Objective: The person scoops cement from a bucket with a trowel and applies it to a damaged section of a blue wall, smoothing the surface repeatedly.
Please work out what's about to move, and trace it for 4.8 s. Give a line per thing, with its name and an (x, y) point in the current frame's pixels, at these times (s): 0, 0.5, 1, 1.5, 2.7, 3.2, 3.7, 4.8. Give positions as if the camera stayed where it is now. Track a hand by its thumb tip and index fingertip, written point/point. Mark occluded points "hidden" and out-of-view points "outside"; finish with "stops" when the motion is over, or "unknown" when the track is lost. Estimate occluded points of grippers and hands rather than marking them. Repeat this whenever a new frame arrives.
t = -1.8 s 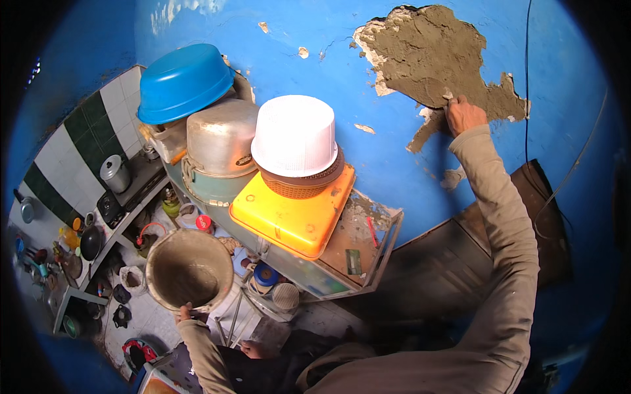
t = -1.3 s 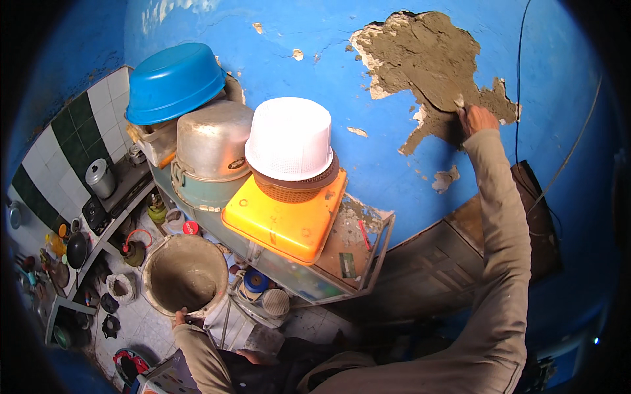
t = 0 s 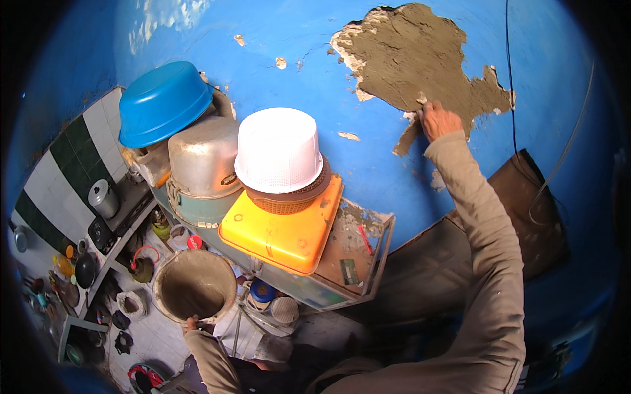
cement-stained white bucket: (194, 288) (199, 281) (193, 283) (197, 281) (192, 296) (209, 308) (220, 312) (225, 317)
pointed metal trowel: (405, 95) (439, 69) (408, 71) (414, 65) (406, 90) (381, 190) (221, 303) (247, 326)
left hand: (188, 315)/(190, 316) (189, 311)/(189, 310) (184, 308)/(187, 308) (187, 304)/(192, 306) (196, 332)/(183, 322) (221, 352)/(205, 344) (236, 357)/(219, 346) (245, 355)/(209, 346)
right hand: (426, 113)/(430, 112) (452, 81)/(459, 85) (426, 93)/(431, 95) (429, 84)/(434, 85) (411, 116)/(414, 115) (418, 217)/(415, 208) (260, 304)/(253, 295) (264, 311)/(270, 307)

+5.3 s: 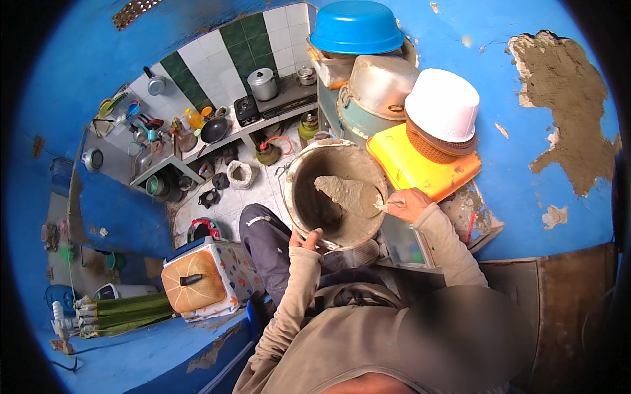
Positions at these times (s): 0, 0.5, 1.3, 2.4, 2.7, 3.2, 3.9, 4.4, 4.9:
cement-stained white bucket: (335, 195) (343, 186) (347, 180) (322, 190) (325, 183) (309, 165) (326, 168) (319, 170) (319, 168)
pointed metal trowel: (357, 196) (379, 193) (401, 184) (587, 89) (564, 137) (527, 102) (553, 80) (558, 76) (534, 75)
left hand: (319, 232)/(311, 216) (317, 225)/(310, 211) (318, 221)/(313, 205) (295, 226)/(290, 216) (296, 212)/(292, 205) (291, 192)/(286, 185) (308, 192)/(302, 183) (303, 192)/(296, 184) (302, 192)/(296, 183)
right hand: (386, 209)/(392, 207) (411, 208)/(417, 198) (437, 202)/(441, 193) (599, 124)/(591, 127) (576, 163)/(572, 168) (535, 133)/(541, 133) (563, 108)/(563, 115) (577, 107)/(574, 112) (540, 109)/(538, 109)

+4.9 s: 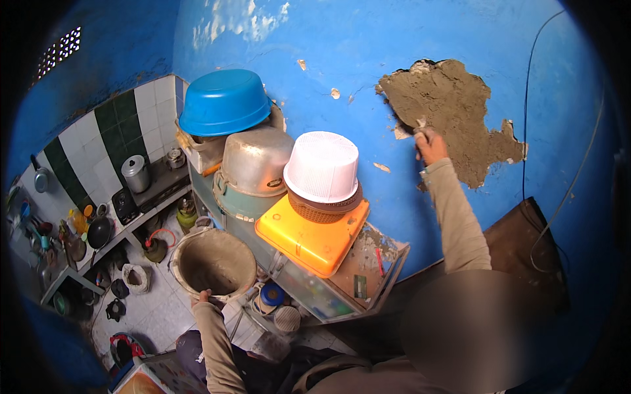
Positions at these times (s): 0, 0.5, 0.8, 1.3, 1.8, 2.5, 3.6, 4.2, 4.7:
pointed metal trowel: (407, 107) (407, 110) (415, 112) (406, 110) (403, 108) (426, 108) (433, 107) (398, 126) (422, 149)
right hand: (417, 137)/(415, 136) (410, 133)/(413, 134) (420, 138)/(417, 138) (411, 134)/(408, 139) (407, 133)/(404, 137) (430, 131)/(428, 140) (444, 132)/(442, 136) (403, 153)/(407, 148) (425, 173)/(421, 171)

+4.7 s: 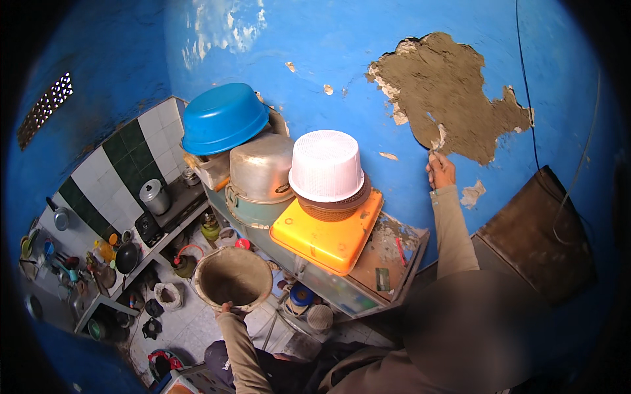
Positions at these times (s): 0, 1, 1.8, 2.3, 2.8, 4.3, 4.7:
cement-stained white bucket: (232, 280) (241, 275) (241, 273) (237, 277) (238, 276) (257, 287) (251, 286)
pointed metal trowel: (426, 131) (434, 112) (439, 97) (430, 94) (425, 91) (260, 259) (253, 271)
left hand: (225, 301)/(223, 301) (227, 297)/(227, 295) (231, 297)/(226, 295) (228, 297)/(225, 295) (228, 297)/(225, 295) (263, 327)/(249, 315) (258, 330)/(244, 320)
right hand: (432, 156)/(428, 154) (440, 138)/(438, 138) (443, 119)/(439, 122) (435, 116)/(433, 117) (424, 116)/(423, 117) (298, 272)/(292, 262) (294, 280)/(281, 269)

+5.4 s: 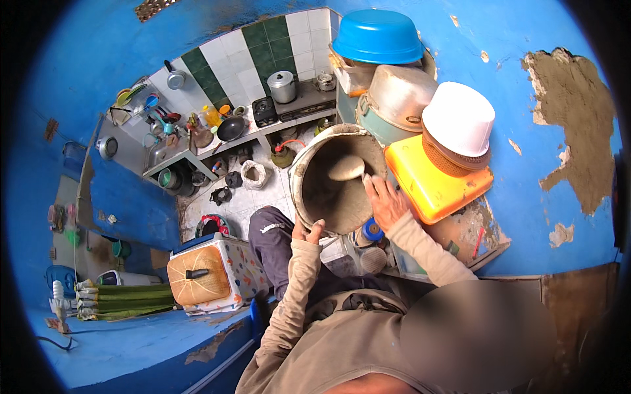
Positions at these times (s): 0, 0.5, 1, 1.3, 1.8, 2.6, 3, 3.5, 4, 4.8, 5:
cement-stained white bucket: (339, 180) (338, 176) (337, 177) (338, 177) (335, 172) (340, 188) (339, 186) (346, 182) (370, 166) (333, 178) (339, 177)
pointed metal trowel: (348, 168) (358, 186) (356, 159) (358, 164) (358, 168) (362, 203) (362, 194) (381, 189) (455, 166) (559, 123) hidden
left hand: (320, 222)/(312, 207) (322, 220)/(310, 202) (322, 221)/(309, 203) (322, 220)/(309, 201) (326, 216)/(305, 196) (323, 223)/(308, 195) (321, 221)/(313, 205) (328, 216)/(321, 202) (333, 204)/(327, 185) (303, 211)/(298, 197) (305, 208)/(301, 197)
right hand: (377, 198)/(372, 180) (384, 204)/(379, 187) (383, 193)/(378, 175) (381, 196)/(377, 179) (376, 201)/(377, 183) (375, 211)/(379, 202) (397, 205)/(399, 199) (421, 203)/(423, 194) (496, 193)/(496, 179) (591, 159)/(584, 155) unknown

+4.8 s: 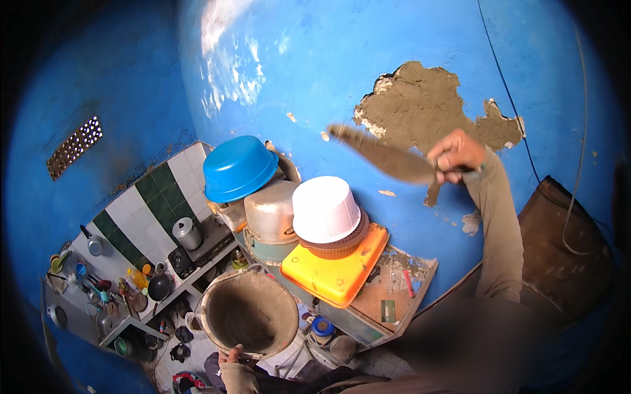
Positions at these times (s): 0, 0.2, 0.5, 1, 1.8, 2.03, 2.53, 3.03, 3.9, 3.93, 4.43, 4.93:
cement-stained white bucket: (248, 313) (254, 310) (263, 310) (258, 315) (261, 315) (261, 317) (264, 316) (257, 318) stops
pointed metal trowel: (394, 161) (454, 82) (464, 123) (418, 97) (432, 94) (438, 105) (436, 103) (433, 107) (429, 110) (432, 109) (425, 116) (426, 121)
left hand: (239, 348)/(230, 338) (240, 345)/(234, 337) (248, 343)/(242, 337) (249, 338)/(244, 333) (250, 337)/(245, 333) (253, 338)/(244, 332) (254, 338)/(247, 333) (248, 338)/(244, 335) (244, 338)/(240, 336) stops
right hand: (442, 160)/(435, 161) (485, 112)/(477, 118) (494, 149)/(488, 137) (452, 124)/(440, 109) (463, 118)/(450, 103) (468, 136)/(458, 120) (464, 132)/(454, 116) (460, 138)/(451, 121) (455, 146)/(446, 126) (456, 145)/(447, 126) (449, 148)/(441, 134) (447, 153)/(441, 138)

